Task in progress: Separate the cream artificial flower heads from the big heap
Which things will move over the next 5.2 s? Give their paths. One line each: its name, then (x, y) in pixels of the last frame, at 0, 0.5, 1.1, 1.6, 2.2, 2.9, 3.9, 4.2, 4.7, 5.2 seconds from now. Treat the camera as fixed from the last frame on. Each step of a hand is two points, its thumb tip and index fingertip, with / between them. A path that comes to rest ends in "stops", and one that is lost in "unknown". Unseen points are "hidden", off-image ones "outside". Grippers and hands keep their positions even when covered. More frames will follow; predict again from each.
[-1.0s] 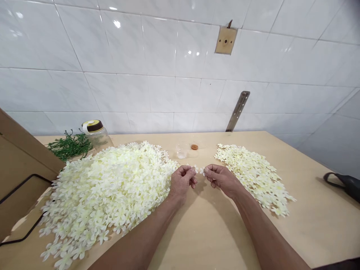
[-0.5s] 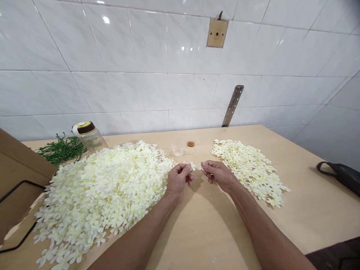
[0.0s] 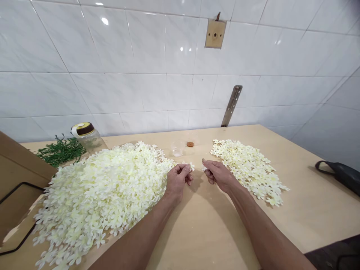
cream artificial flower head: (192, 167) (192, 166) hidden hidden hidden hidden (188, 163) (188, 163) (184, 164) (183, 164)
small stack of cream flower heads: (204, 170) (201, 166) (196, 170) (194, 172) (193, 173) (199, 173) (201, 168) (199, 169) (195, 168) (199, 170)
left hand: (192, 166)/(190, 170) (191, 165)/(190, 170) (192, 168)/(194, 171) (191, 169)/(193, 172) (190, 169)/(191, 171) (195, 169)/(197, 176) (188, 165)/(188, 172) (188, 165)/(188, 172) (194, 169)/(193, 175) (191, 168)/(191, 175)
right hand: (202, 160)/(209, 172) (202, 160)/(205, 171) (200, 162)/(196, 169) (194, 169)/(198, 177) (195, 171)/(199, 176) (197, 167)/(204, 177) (201, 160)/(205, 173) (200, 161)/(202, 172) (197, 164)/(201, 174) (198, 163)/(205, 174)

